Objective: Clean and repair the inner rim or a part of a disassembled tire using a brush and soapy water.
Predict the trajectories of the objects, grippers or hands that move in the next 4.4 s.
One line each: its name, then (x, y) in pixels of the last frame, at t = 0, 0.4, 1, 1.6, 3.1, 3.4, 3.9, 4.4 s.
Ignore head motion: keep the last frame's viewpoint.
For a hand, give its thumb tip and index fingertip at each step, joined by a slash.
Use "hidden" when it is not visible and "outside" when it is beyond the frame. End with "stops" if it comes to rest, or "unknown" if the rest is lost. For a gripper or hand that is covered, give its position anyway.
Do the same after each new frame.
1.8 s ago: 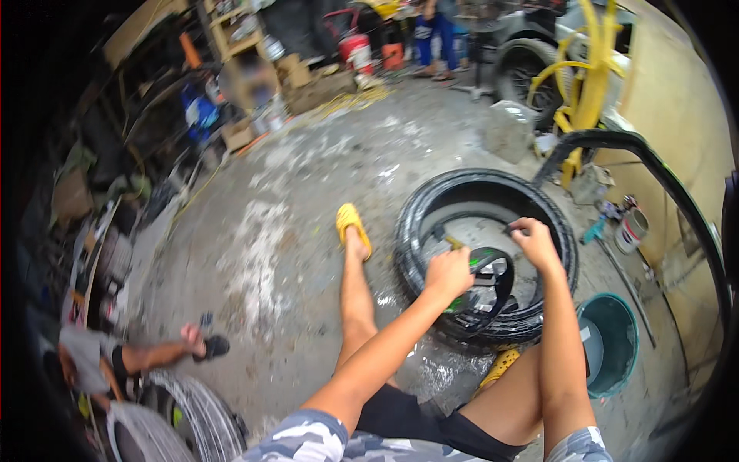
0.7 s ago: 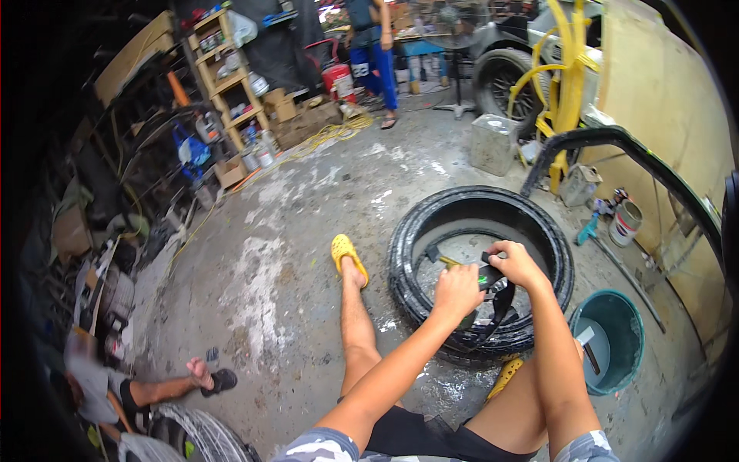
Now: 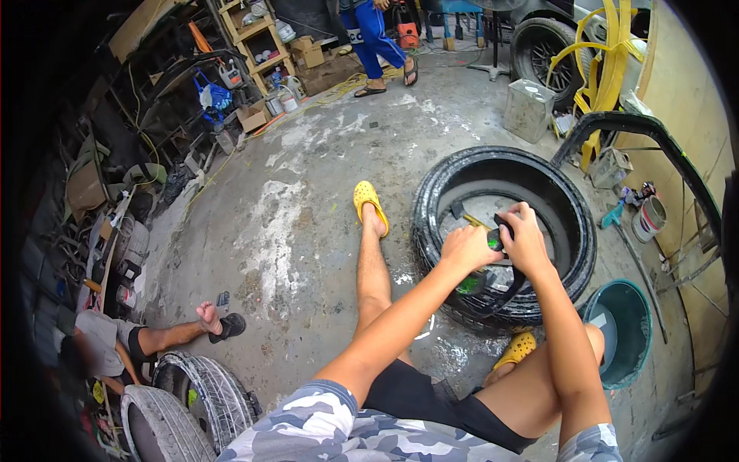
black curved part with green patches: (490, 260) (475, 266) (499, 257) (487, 266) (491, 276) (491, 277) (495, 270) (495, 263)
dark sanding block: (502, 222) (488, 233) (521, 230) hidden hidden hidden hidden hidden
left hand: (502, 252)/(480, 245) (489, 253)/(469, 244) (502, 258)/(479, 250) (495, 267)/(473, 258) (498, 285)/(477, 273) (504, 283)/(480, 270) (504, 273)/(483, 261) (500, 266)/(478, 256)
right hand: (503, 229)/(501, 218) (499, 240)/(498, 232) (518, 246)/(516, 233) (509, 261)/(507, 248) (515, 258)/(513, 248) (518, 263)/(517, 250) (520, 260)/(518, 249) (523, 258)/(523, 245)

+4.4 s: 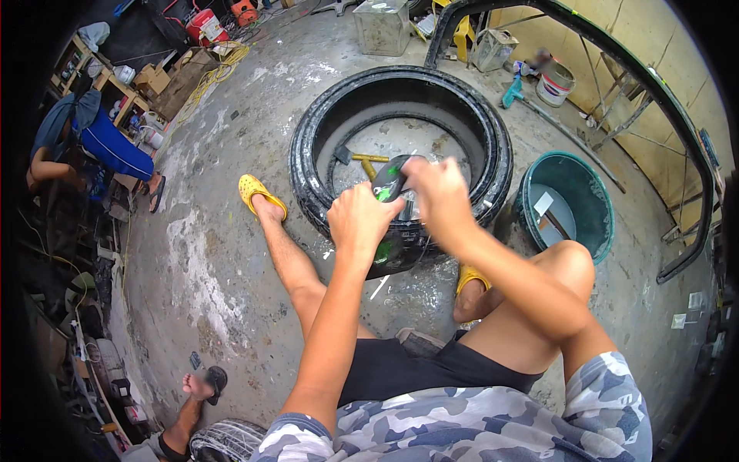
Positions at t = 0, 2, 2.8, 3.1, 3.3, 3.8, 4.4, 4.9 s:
black curved part with green patches: (393, 199) (376, 246) (378, 220) (382, 208) (357, 226) (382, 210) (393, 209) (378, 210)
dark sanding block: hidden (358, 182) (405, 173) (421, 170) (368, 176) (427, 176) (428, 164) (423, 161)
left hand: (399, 200)/(371, 199) (370, 238)/(351, 229) (381, 248)/(364, 235) (380, 243)/(366, 236) (370, 242)/(355, 234) (381, 242)/(365, 235) (386, 238)/(370, 230) (388, 228)/(371, 216)
right hand: (420, 181)/(412, 167) (375, 199)/(369, 180) (411, 183)/(404, 170) (420, 175)/(419, 163) (377, 187)/(376, 171) (424, 177)/(419, 168) (423, 168)/(416, 161) (404, 181)/(395, 164)

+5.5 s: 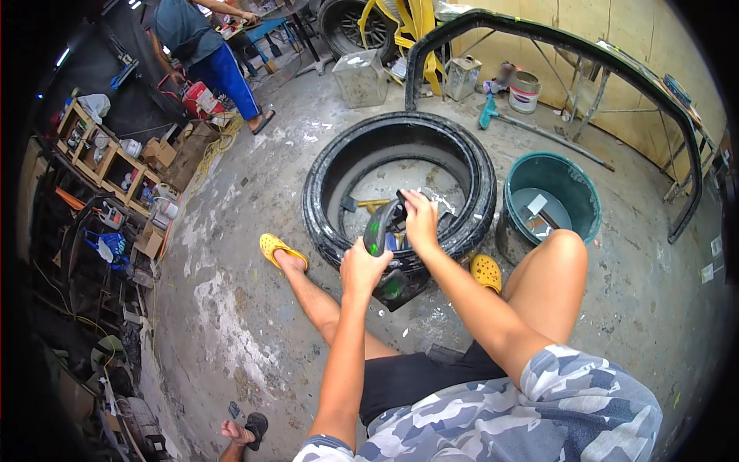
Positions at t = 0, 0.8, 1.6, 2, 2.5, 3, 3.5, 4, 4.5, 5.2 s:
black curved part with green patches: (382, 233) (385, 260) (388, 258) (389, 256) (405, 237) (396, 263) (400, 266) (401, 272) (389, 277) (400, 271)
dark sanding block: (402, 198) (434, 211) (388, 227) (410, 215) (464, 190) (442, 231) (434, 248) (412, 249) (371, 248) (397, 254)
left hand: (390, 250)/(372, 247) (390, 268)/(372, 253) (372, 236)/(379, 234) (372, 238)/(381, 239) (396, 254)/(377, 245) (378, 268)/(367, 262) (388, 273)/(373, 266) (393, 273)/(376, 271) (395, 272)/(379, 271) (399, 275)/(379, 270)
right hand: (407, 211)/(398, 197) (435, 204)/(431, 197) (399, 241)/(384, 229) (416, 205)/(407, 196) (468, 179)/(460, 171) (433, 227)/(434, 214) (430, 245)/(435, 231) (410, 252)/(405, 238) (385, 257)/(373, 245) (403, 257)/(387, 246)

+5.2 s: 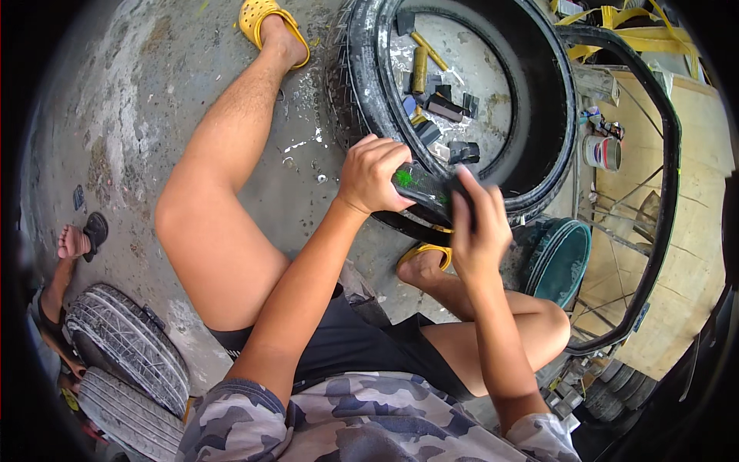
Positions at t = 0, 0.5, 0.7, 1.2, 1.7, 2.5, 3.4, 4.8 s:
black curved part with green patches: (423, 193) (411, 189) (430, 195) (411, 189) (397, 184) (396, 172) (415, 183) (396, 190)
dark sanding block: (461, 194) (441, 183) (484, 219) (436, 176) (418, 158) (423, 137) (451, 188) (404, 144)
left hand: (413, 191)/(401, 164) (407, 190)/(392, 163) (412, 192)/(398, 163) (409, 193)/(393, 166) (400, 185)/(388, 162) (410, 178)/(403, 139) (414, 178)/(409, 126) (416, 162)/(412, 115)
right hand: (460, 201)/(463, 173) (445, 198)/(443, 167) (469, 214)/(472, 189) (445, 196)/(440, 167) (427, 181)/(418, 149) (421, 168)/(419, 141) (435, 187)/(445, 165) (409, 159)/(408, 134)

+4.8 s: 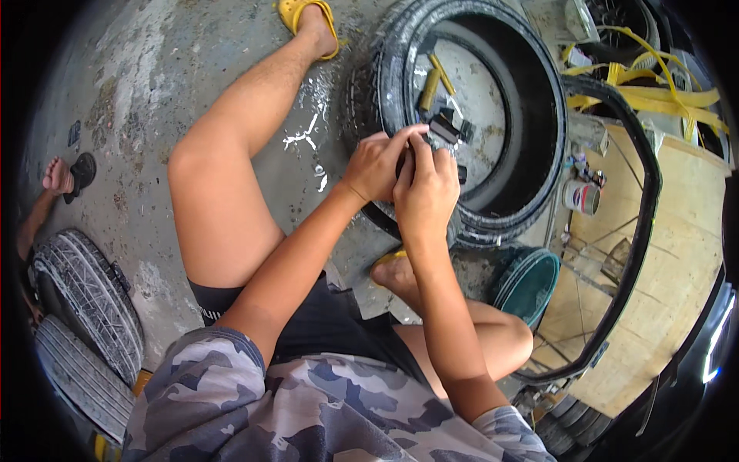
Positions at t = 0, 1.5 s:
black curved part with green patches: (395, 191) (418, 189)
dark sanding block: (413, 150) (457, 193)
left hand: (417, 169)/(425, 127) (408, 185)/(402, 161)
right hand: (414, 165)/(419, 142) (459, 199)/(468, 184)

